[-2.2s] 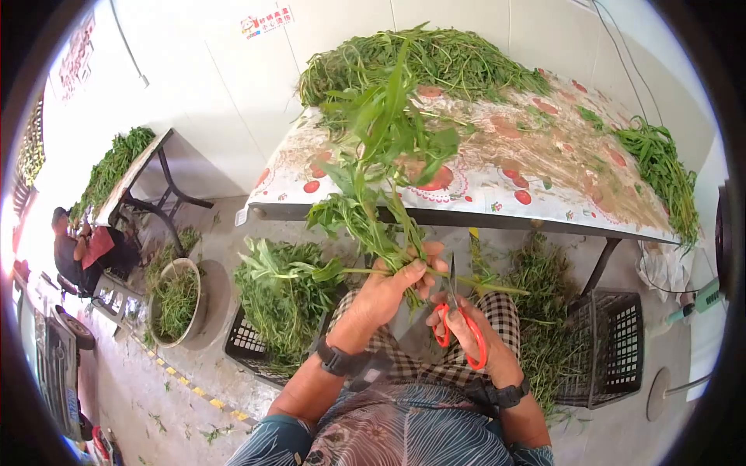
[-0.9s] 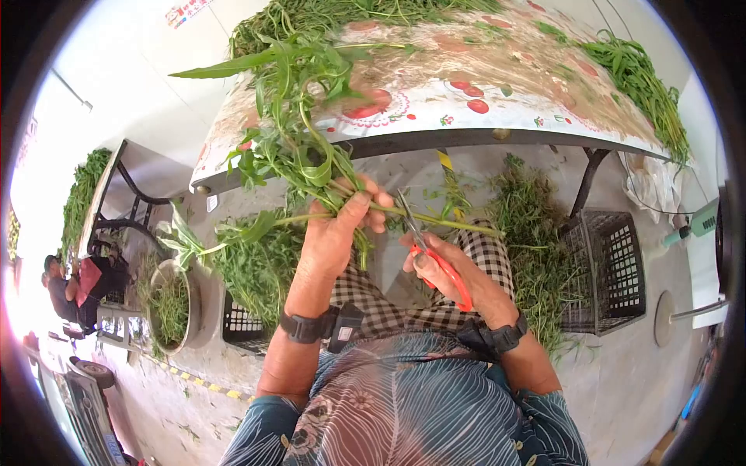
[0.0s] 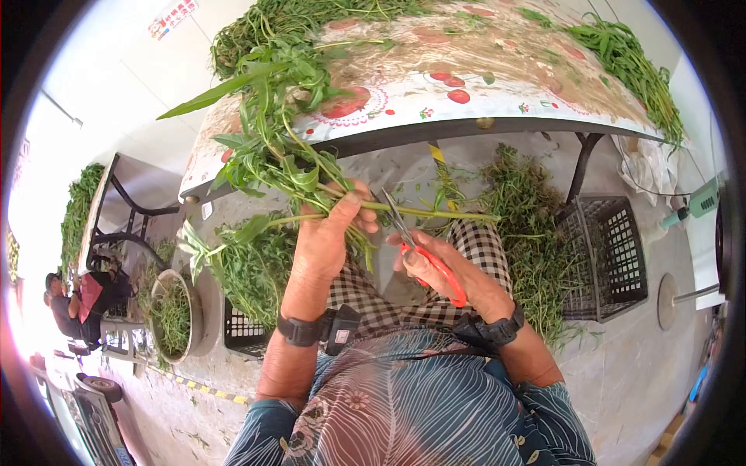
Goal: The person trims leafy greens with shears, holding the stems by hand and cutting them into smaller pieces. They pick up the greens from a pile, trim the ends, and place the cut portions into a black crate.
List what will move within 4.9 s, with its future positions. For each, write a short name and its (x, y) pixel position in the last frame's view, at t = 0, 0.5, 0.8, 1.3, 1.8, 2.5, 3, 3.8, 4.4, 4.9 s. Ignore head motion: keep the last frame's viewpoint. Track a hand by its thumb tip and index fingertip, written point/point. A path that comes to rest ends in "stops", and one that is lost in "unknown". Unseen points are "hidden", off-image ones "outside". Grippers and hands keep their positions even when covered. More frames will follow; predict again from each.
red-handled shears: (413, 247) (427, 247) (463, 239) (455, 90) (554, 64) (509, 33) (344, 45) (337, 55) (338, 73) (339, 65)
bunch of leafy greens: (286, 157) (289, 150) (298, 136) (285, 54) (271, 52) (285, 46) (267, 56) (267, 65) (269, 68) (254, 69)
long thick green stalk: (449, 214) (461, 214) (514, 191) (484, 51) (466, 46) (477, 4) (340, 6) hidden hidden (264, 39)
left hand: (356, 193)/(362, 190) (361, 192)/(366, 190) (387, 173)/(395, 166) (354, 42)/(366, 44) (293, 55)/(313, 53) (309, 57)/(332, 61) (313, 53)/(338, 58) (311, 63)/(325, 55) (298, 56)/(326, 57) (299, 67)/(307, 63)
right hand: (404, 256)/(397, 240) (410, 253)/(407, 254) (446, 255)/(438, 239) (430, 76)/(434, 115) (546, 68)/(543, 63) (511, 44)/(507, 28) (333, 58)/(343, 44) (328, 76)/(331, 47) (347, 89)/(337, 61) (323, 84)/(339, 54)

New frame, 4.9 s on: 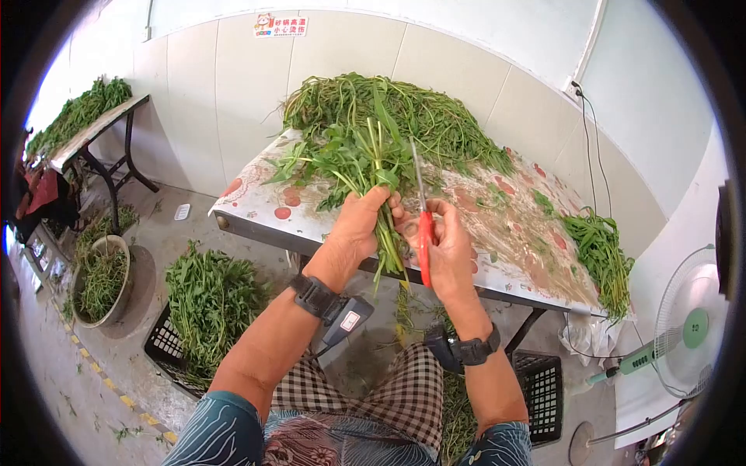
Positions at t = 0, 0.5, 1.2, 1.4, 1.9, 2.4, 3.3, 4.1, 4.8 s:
red-handled shears: (424, 218) (391, 219) (453, 278) (465, 275) (474, 272) (461, 284) (506, 318) (467, 336) (485, 334)
bunch of leafy greens: (356, 167) (343, 167) (351, 176) (358, 182) (373, 195) (394, 229) (422, 274) (399, 301) (333, 275)
long thick green stalk: (378, 149) (357, 143) hidden hidden hidden hidden hidden hidden hidden
green stem with small leaves: hidden hidden hidden hidden hidden hidden (496, 309) (451, 329) (460, 342)
left hand: (388, 191)/(394, 192) (373, 179)/(386, 183) (385, 171)/(389, 182) (404, 190)/(404, 194) (425, 216)/(430, 210) (453, 261)/(462, 245) (461, 313)/(471, 307) (423, 343)/(434, 328) (356, 302)/(365, 300)
right hand: (411, 227)/(426, 206) (390, 228)/(403, 202) (430, 290)/(453, 269) (443, 278)/(462, 260) (454, 273)/(467, 255) (450, 292)/(468, 267) (489, 321)/(503, 299) (449, 346)/(466, 315) (467, 344)/(477, 320)

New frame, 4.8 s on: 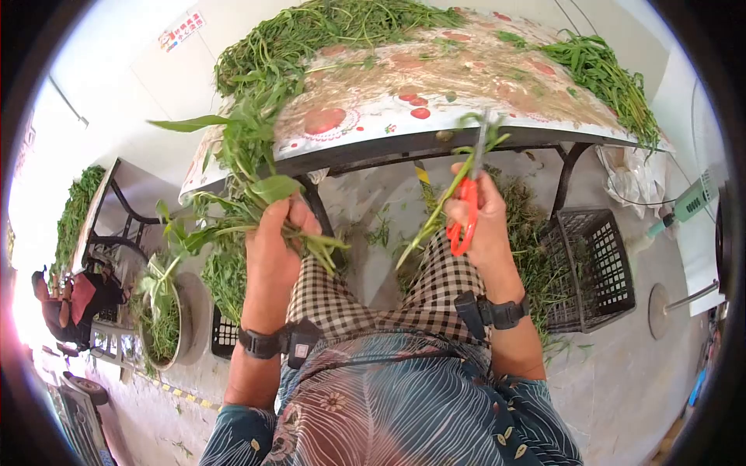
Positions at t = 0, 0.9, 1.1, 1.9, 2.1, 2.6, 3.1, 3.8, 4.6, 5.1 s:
red-handled shears: (471, 184) (434, 203) (433, 202) (591, 229) (587, 207) (391, 242) (393, 223) (415, 46) (628, 99) (633, 110)
bunch of leafy greens: (247, 186) (327, 196) (332, 193) (309, 189) (301, 179) (271, 194) (284, 213) (282, 71) (594, 59) (597, 63)
green stem with small leaves: (443, 204) (410, 224) (410, 222) hidden hidden hidden hidden hidden hidden hidden
left hand: (283, 201)/(295, 196) (378, 246)/(388, 242) (385, 257)/(391, 245) (369, 242)/(374, 244) (372, 216)/(380, 216) (317, 210)/(358, 185) (331, 211)/(360, 219) (307, 205)/(329, 190) (331, 116)/(333, 112) (334, 116)/(334, 114)
right hand: (450, 202)/(455, 172) (416, 225)/(413, 189) (416, 225)/(413, 191) (583, 225)/(595, 220) (569, 203)/(572, 193) (374, 264)/(394, 213) (367, 251)/(367, 201) (391, 76)/(389, 33) (625, 95)/(631, 94) (633, 109)/(637, 104)

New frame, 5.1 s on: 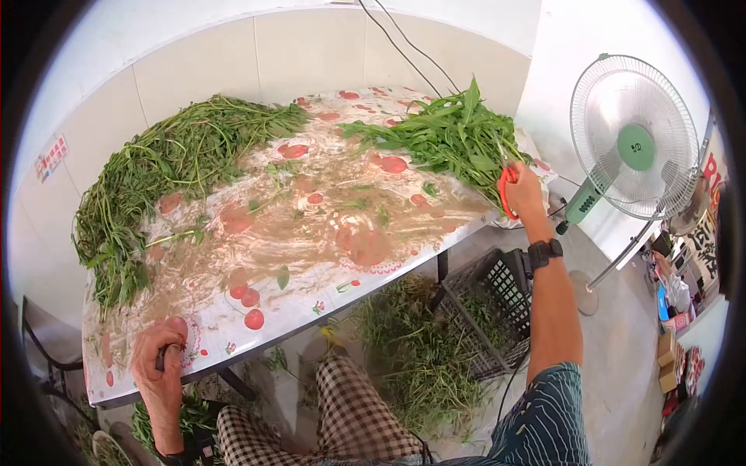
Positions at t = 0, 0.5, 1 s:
red-handled shears: (506, 175) (501, 160) (490, 167)
right hand: (505, 176)/(510, 165) (497, 162)/(498, 152) (481, 169)/(491, 156)

